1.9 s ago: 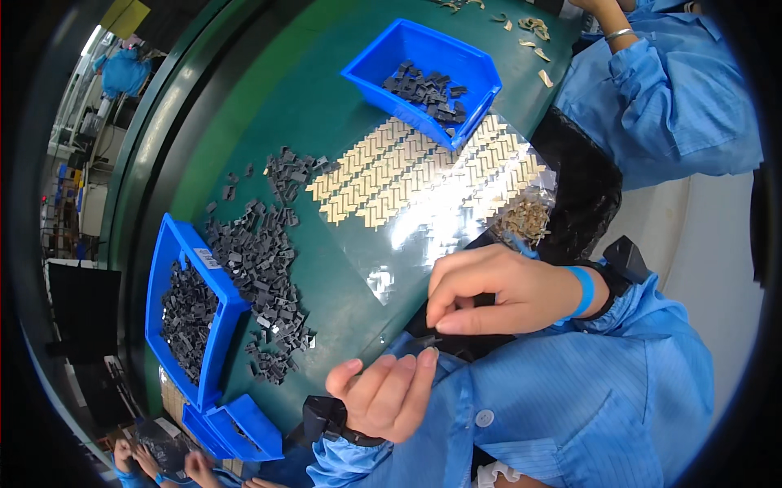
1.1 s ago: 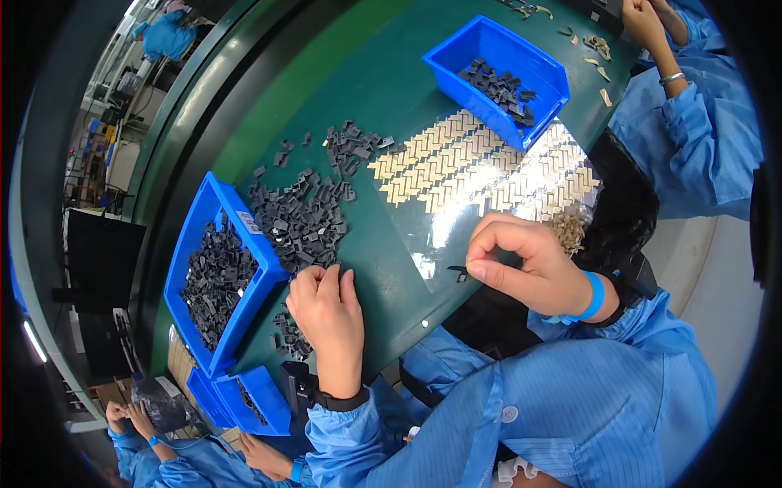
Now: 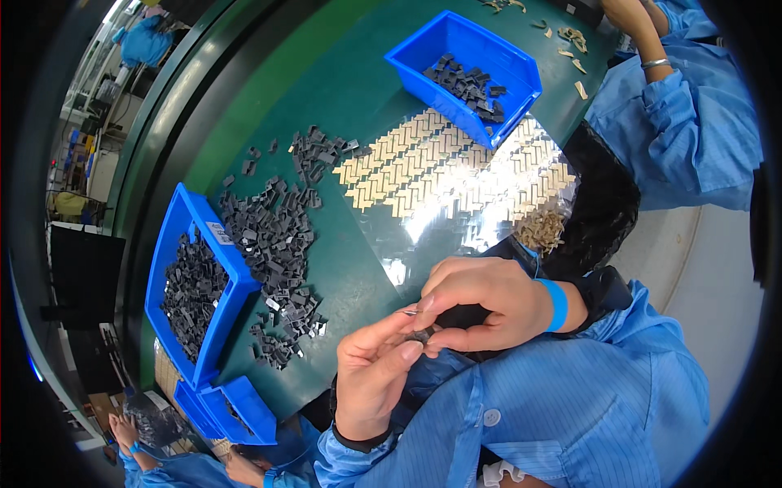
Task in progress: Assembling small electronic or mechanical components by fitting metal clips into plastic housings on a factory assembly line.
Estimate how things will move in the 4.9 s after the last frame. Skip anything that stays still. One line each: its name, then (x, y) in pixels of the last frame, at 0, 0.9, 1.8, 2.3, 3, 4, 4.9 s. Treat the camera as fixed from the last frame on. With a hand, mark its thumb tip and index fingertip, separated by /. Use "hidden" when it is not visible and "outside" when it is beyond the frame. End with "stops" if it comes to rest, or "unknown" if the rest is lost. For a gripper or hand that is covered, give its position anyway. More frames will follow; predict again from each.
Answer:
small black plastic housing: (415, 329) (404, 314) (404, 312) (409, 326) (414, 337) hidden hidden
left hand: (413, 352)/(410, 308) (411, 332)/(393, 305) (404, 333)/(395, 307) (404, 345)/(393, 322) (424, 351)/(401, 300) (353, 364)/(352, 337) (437, 238)/(434, 187)
right hand: (434, 342)/(420, 309) (422, 319)/(425, 313) (419, 321)/(425, 315) (418, 336)/(423, 313) (427, 351)/(434, 342) (451, 341)/(477, 305) (460, 231)/(449, 206)

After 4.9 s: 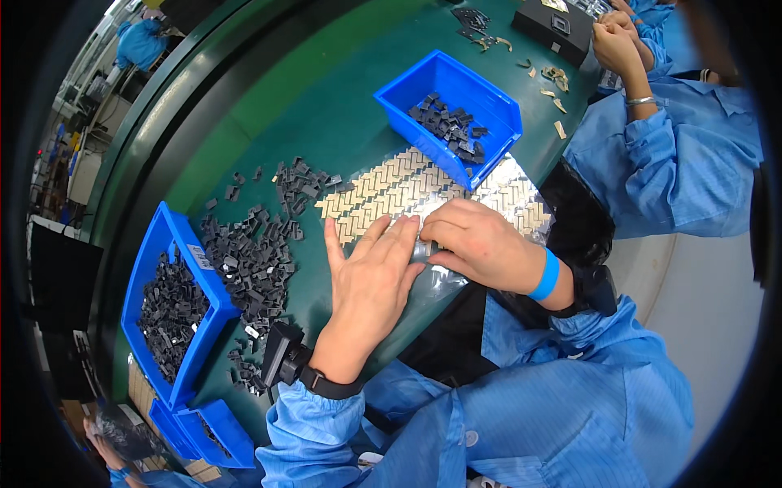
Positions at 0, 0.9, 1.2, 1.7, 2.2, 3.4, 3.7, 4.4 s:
thin black adhesive strip with tan backing: hidden (426, 274) (400, 323) (393, 351) (406, 322) (415, 301) (387, 306) (364, 298)
left hand: (417, 271)/(417, 222) (431, 311)/(425, 282) (401, 351)/(406, 331) (392, 364)/(404, 352) (400, 341)/(407, 326) (401, 312)/(422, 314) (383, 319)/(405, 318) (361, 309)/(367, 302)
right hand: (440, 265)/(431, 241) (440, 295)/(448, 284) (428, 356)/(428, 339) (410, 363)/(405, 351) (434, 339)/(436, 318) (469, 308)/(464, 281) (410, 314)/(400, 300) (387, 315)/(388, 303)

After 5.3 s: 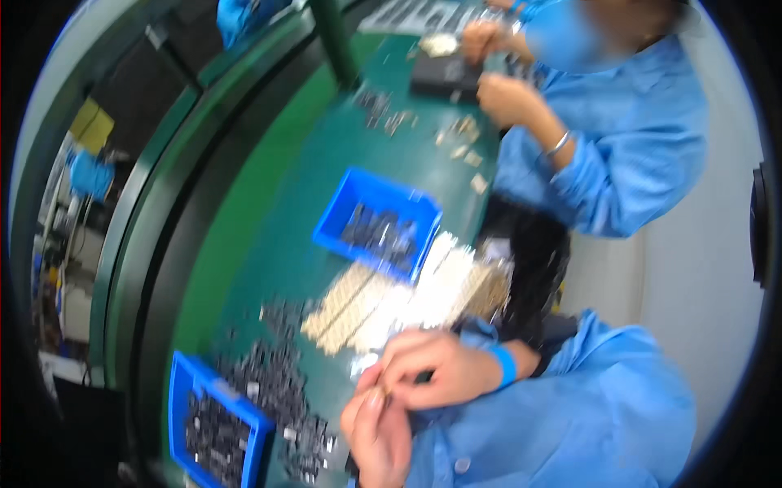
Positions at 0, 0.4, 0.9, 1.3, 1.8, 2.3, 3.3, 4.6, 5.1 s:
small black plastic housing: hidden hidden hidden hidden hidden (329, 406) (295, 442) (323, 451) (351, 406)
thin black adhesive strip with tan backing: (384, 390) (387, 405) (392, 422) (379, 398) (365, 369) hidden hidden (320, 385) (344, 394)
left hand: (373, 398)/(385, 389) (372, 415)/(361, 410) (387, 430)/(395, 432) (402, 422)/(394, 419) (303, 387)/(291, 381) (320, 412)/(312, 403) (275, 447)/(277, 431) (323, 464)/(311, 436) (333, 418)/(332, 394)
right hand: (398, 396)/(395, 395) (512, 246)/(515, 244) (396, 414)/(395, 409) (394, 404)/(398, 398) (380, 370)/(383, 365) (376, 412)/(363, 398) (475, 371)/(466, 363) (345, 399)/(324, 387) (362, 402)/(357, 394)

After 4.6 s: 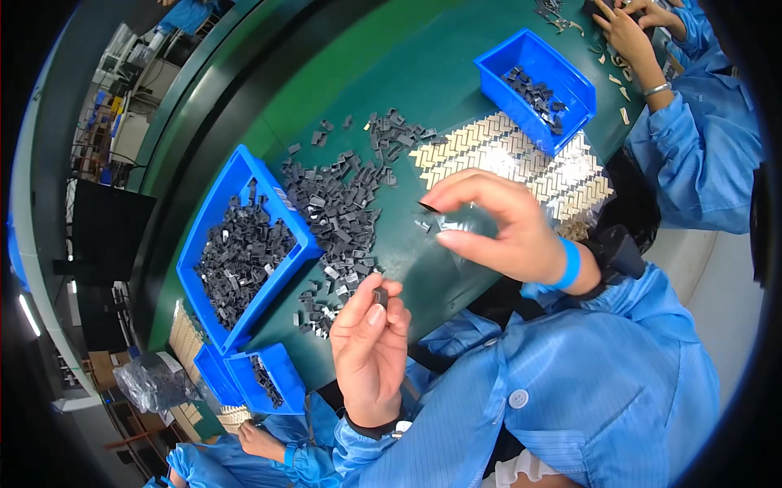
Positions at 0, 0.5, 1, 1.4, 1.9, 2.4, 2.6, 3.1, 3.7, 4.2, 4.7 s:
small black plastic housing: (380, 298) (445, 250) (437, 249) (441, 254) (438, 255) (436, 250) (431, 253) (445, 261) (454, 258) (462, 255) (487, 278)
thin black adhesive strip with tan backing: (429, 207) (456, 225) (438, 234) (440, 232) (440, 235) (436, 239) (434, 244) hidden hidden hidden hidden
left hand: (372, 314)/(374, 273) (418, 257)/(428, 229) (434, 266)/(427, 233) (443, 271)/(432, 237) (442, 269)/(430, 237) (436, 269)/(432, 242) (436, 269)/(421, 237) (446, 276)/(418, 225) (495, 285)/(498, 218) (466, 270)/(463, 236) (455, 288)/(472, 269)
right hand: (447, 237)/(435, 209) (473, 244)/(472, 231) (456, 252)/(461, 246) (459, 252)/(460, 246) (456, 254)/(465, 249) (450, 257)/(462, 252) (450, 258)/(457, 244) (464, 267)/(458, 260) (495, 273)/(491, 275) (467, 239)/(472, 255) (487, 303)/(506, 259)

